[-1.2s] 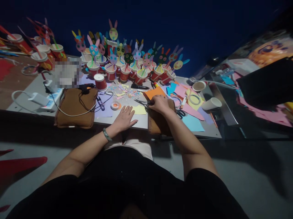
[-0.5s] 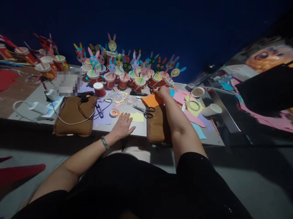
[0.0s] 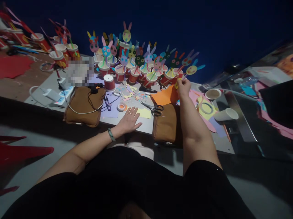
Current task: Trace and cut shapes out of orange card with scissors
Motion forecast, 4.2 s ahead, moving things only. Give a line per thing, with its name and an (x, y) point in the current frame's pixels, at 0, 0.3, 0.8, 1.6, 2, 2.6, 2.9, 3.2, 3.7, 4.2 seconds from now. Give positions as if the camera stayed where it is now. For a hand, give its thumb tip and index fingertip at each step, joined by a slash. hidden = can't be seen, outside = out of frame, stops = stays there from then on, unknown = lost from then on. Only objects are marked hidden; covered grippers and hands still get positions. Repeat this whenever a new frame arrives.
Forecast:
yellow glue stick: hidden (184, 85) (144, 124) (147, 109) (147, 100) (143, 94) stops
red glue stick cap: hidden hidden (138, 124) (123, 103) (132, 116) (134, 117) (134, 116) (134, 115) (137, 121) (137, 119)
left hand: (141, 123)/(138, 115) (140, 123)/(140, 114) (140, 127)/(141, 124) (127, 106)/(124, 102) (133, 117)/(133, 114) (135, 118)/(134, 116) (135, 118)/(134, 116) (135, 118)/(134, 116) (139, 123)/(137, 118) (139, 120)/(138, 117)

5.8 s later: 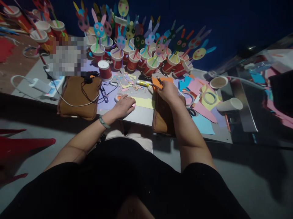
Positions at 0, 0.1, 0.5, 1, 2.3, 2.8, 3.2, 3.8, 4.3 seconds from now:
red glue stick cap: (134, 105) (133, 105) (122, 96) (131, 97) (133, 98) (134, 98) (133, 98) (134, 98) (144, 87)
black pen: (159, 81) (155, 83) (146, 87) (146, 87) (138, 94) (137, 95) (137, 96) (137, 96) (154, 83)
left hand: (134, 106)/(134, 106) (134, 107)/(134, 106) (124, 98)/(123, 95) (131, 98)/(132, 95) (136, 110)/(135, 103) (136, 111)/(135, 109) (135, 111)/(135, 108) (135, 113)/(132, 115) (137, 114)/(138, 108)
right hand: (156, 89)/(157, 86) (151, 91)/(151, 88) (141, 93)/(140, 91) (141, 94)/(141, 93) (134, 100)/(133, 96) (134, 99)/(133, 98) (133, 101)/(132, 99) (133, 101)/(133, 100) (143, 88)/(142, 86)

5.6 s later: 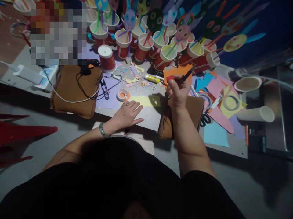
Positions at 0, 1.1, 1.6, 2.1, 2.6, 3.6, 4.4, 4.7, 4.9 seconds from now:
red glue stick cap: (170, 78) (158, 86) (149, 93) (150, 92) (150, 91) (153, 95) (154, 92) stops
black pen: (184, 78) (169, 80) (156, 88) (155, 88) (155, 88) (156, 91) (158, 89) stops
pale yellow card piece: (147, 100) (144, 99) (146, 106) (145, 109) (145, 106) (142, 101) (145, 107) stops
right hand: (171, 80)/(168, 75) (154, 88)/(157, 84) (147, 95)/(148, 92) (148, 95)/(147, 91) (149, 94)/(147, 91) (151, 98)/(152, 98) (152, 94)/(151, 91) stops

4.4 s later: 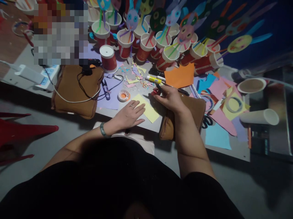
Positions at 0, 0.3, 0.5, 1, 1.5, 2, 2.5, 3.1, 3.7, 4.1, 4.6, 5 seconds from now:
red glue stick cap: (155, 92) (154, 92) (154, 93) (152, 94) (145, 98) stops
black pen: (160, 89) (159, 90) (159, 89) (156, 91) (148, 95) (148, 95) (148, 95) (152, 92) (148, 94) (150, 92) (152, 84) (148, 78)
pale yellow card piece: (146, 108) (147, 109) (147, 109) (146, 113) (145, 115) stops
right hand: (154, 95)/(152, 92) (153, 95)/(152, 93) (154, 95)/(152, 93) (151, 96)/(150, 94) (144, 100)/(143, 98) (143, 100)/(142, 98) (143, 100)/(142, 97) (145, 99)/(145, 94) (143, 99)/(143, 98) (145, 99)/(144, 89) (154, 82)/(146, 77) (143, 80)/(142, 86)

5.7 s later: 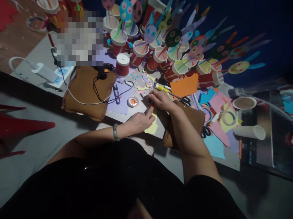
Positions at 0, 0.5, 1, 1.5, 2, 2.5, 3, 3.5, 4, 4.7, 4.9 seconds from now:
black pen: (153, 89) (154, 90) (156, 89) (157, 90) (157, 90) (158, 89) (167, 96) (166, 107) (165, 114) (158, 116) (156, 117)
left hand: (150, 122)/(149, 118) (151, 122)/(149, 117) (151, 122)/(149, 117) (151, 122)/(150, 117) (151, 122)/(150, 117) (151, 121)/(149, 117) (148, 119)/(152, 113) (145, 116)/(152, 107) (144, 113)/(150, 106) stops
right hand: (148, 95)/(149, 100) (149, 94)/(151, 99) (151, 93)/(154, 99) (151, 93)/(154, 98) (151, 93)/(153, 98) (152, 92)/(153, 97) (157, 96)/(158, 102) (159, 103)/(158, 107) (156, 109)/(155, 111) (151, 112)/(149, 113) (150, 113)/(148, 112)

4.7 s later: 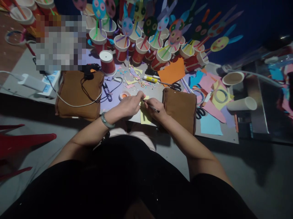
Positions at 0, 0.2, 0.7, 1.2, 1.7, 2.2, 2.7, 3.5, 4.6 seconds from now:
red glue stick cap: (144, 96) (144, 96) (144, 96) (144, 97) (149, 93) (150, 96) stops
black pen: (152, 106) (150, 107) (149, 107) (156, 97) (156, 93) (156, 96) stops
left hand: (137, 104)/(142, 97) (136, 104)/(142, 97) (136, 103)/(142, 97) (134, 104)/(141, 98) (140, 112)/(144, 107) (143, 115)/(144, 108) stops
right hand: (144, 104)/(143, 105) (143, 105)/(141, 104) (143, 105)/(140, 103) (149, 97)/(146, 93) (147, 96)/(148, 90) (148, 98)/(149, 93) (147, 101)/(148, 92) (147, 99)/(148, 93) (147, 98)/(149, 93)

